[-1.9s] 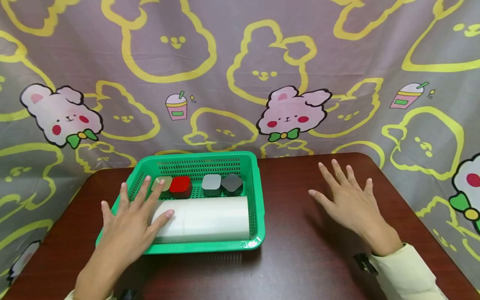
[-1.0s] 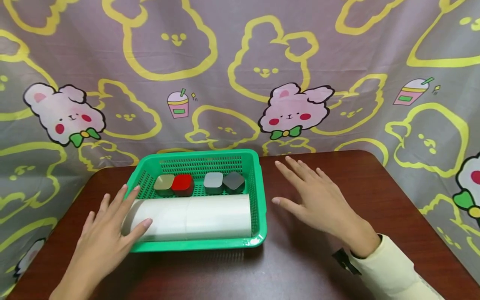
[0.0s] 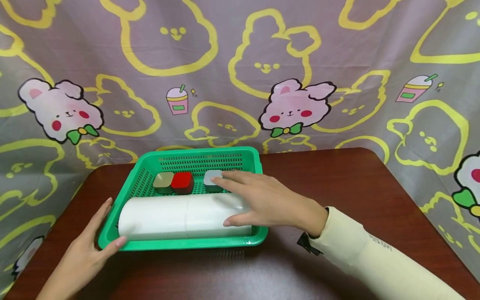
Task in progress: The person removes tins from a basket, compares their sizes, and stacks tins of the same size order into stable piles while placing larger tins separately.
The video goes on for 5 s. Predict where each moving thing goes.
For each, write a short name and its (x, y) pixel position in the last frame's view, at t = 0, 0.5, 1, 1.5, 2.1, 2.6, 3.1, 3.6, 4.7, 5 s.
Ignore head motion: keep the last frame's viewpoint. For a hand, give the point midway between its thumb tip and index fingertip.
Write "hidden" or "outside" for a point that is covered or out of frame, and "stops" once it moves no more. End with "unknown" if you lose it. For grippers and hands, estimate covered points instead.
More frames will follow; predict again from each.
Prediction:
large white cylindrical tin: (216, 216) (216, 216) (216, 216) (211, 215) (212, 213) (214, 212) (217, 208) (218, 208) (226, 187) (235, 175)
left hand: (117, 214) (121, 223) stops
right hand: (217, 202) (201, 214) (195, 218) (199, 218) (197, 221) (198, 222) (201, 218) (201, 216) (212, 190) (226, 175)

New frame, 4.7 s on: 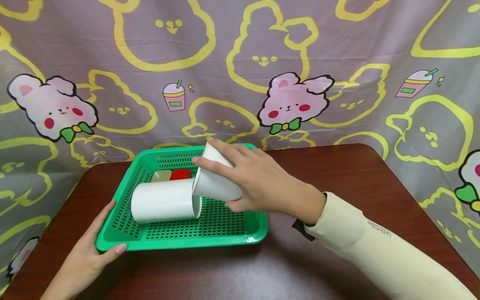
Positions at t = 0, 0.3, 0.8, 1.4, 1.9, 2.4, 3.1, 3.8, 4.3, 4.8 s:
large white cylindrical tin: (223, 177) (233, 164) (266, 150) (295, 148) (300, 149) (312, 151) (323, 154) (326, 151) stops
right hand: (210, 186) (224, 170) (262, 150) (293, 141) (299, 143) (310, 146) (323, 149) (327, 149) (327, 145) (318, 135)

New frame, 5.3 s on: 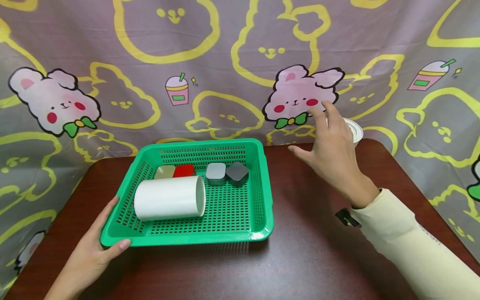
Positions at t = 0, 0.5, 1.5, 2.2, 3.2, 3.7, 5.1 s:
large white cylindrical tin: (169, 198) (169, 198) (169, 198) (169, 198) (163, 199) (165, 199) (174, 181)
right hand: (301, 129) (268, 133) (190, 155) (159, 187) (146, 209) (145, 212) (157, 188)

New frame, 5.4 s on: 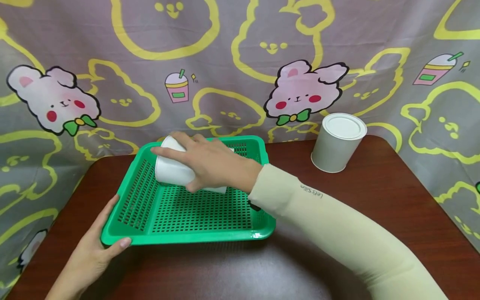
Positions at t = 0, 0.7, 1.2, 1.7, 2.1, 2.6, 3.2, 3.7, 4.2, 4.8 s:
large white cylindrical tin: (187, 167) (226, 149) (269, 149) (322, 161) (348, 167) (367, 172) (376, 172) (375, 169) stops
right hand: (168, 171) (205, 146) (262, 144) (319, 154) (349, 158) (369, 162) (379, 165) (380, 170) stops

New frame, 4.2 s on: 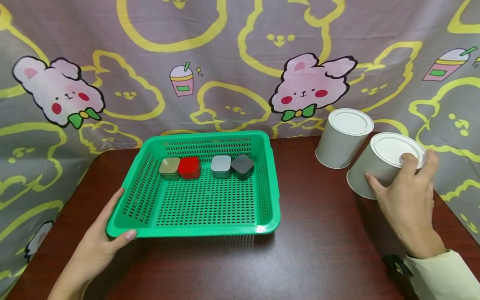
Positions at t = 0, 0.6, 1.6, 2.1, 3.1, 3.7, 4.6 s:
right hand: (388, 168) (385, 167) (330, 157) (302, 159) (245, 157) (233, 154) (231, 156)

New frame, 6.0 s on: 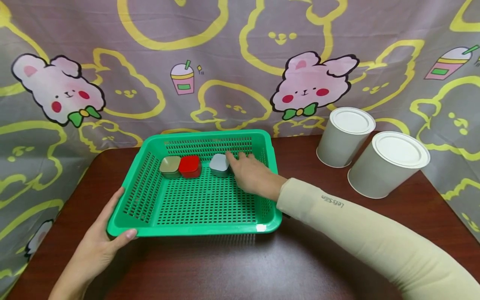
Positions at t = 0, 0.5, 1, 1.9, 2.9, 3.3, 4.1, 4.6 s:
small dark grey square tin: (239, 162) (238, 160) (239, 155) (246, 150) (294, 156) (298, 171) (300, 177) (300, 177)
right hand: (231, 163) (230, 164) (230, 160) (242, 150) (293, 157) (297, 170) (299, 177) (300, 177)

